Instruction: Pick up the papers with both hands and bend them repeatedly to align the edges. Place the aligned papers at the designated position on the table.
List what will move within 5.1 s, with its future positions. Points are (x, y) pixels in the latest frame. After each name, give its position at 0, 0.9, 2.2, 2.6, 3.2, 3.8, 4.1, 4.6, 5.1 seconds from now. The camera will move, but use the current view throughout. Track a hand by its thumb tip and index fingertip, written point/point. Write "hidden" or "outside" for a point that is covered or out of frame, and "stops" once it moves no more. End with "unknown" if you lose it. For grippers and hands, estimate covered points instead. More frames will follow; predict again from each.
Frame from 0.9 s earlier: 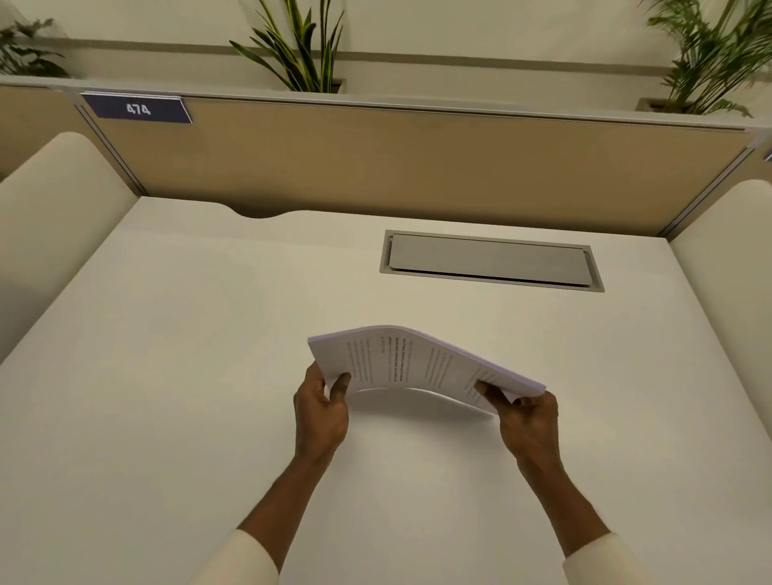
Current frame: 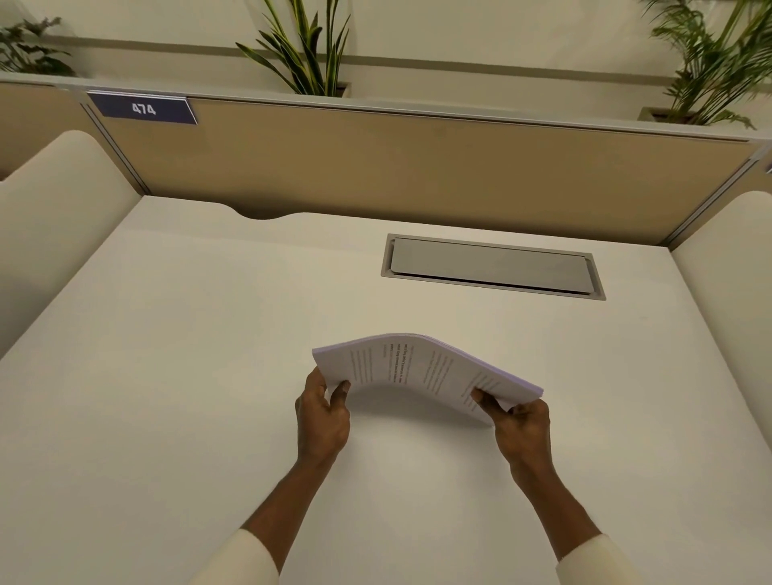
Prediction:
stack of printed white papers: (419, 368) (424, 366) (443, 378) (462, 381) (497, 392) (565, 344) (600, 319) (612, 305) (609, 308)
left hand: (341, 386)/(334, 369) (343, 391)/(346, 373) (404, 444)/(395, 419) (406, 433)/(403, 416) (426, 393)/(425, 400) (504, 345)/(503, 352) (546, 321)/(544, 325) (565, 312)/(562, 312) (583, 298)/(565, 301)
right hand: (477, 389)/(486, 379) (478, 388)/(485, 381) (464, 413)/(478, 400) (488, 411)/(500, 393) (536, 407)/(534, 384) (601, 350)/(603, 343) (633, 325)/(638, 321) (641, 311)/(646, 310) (640, 295)/(655, 306)

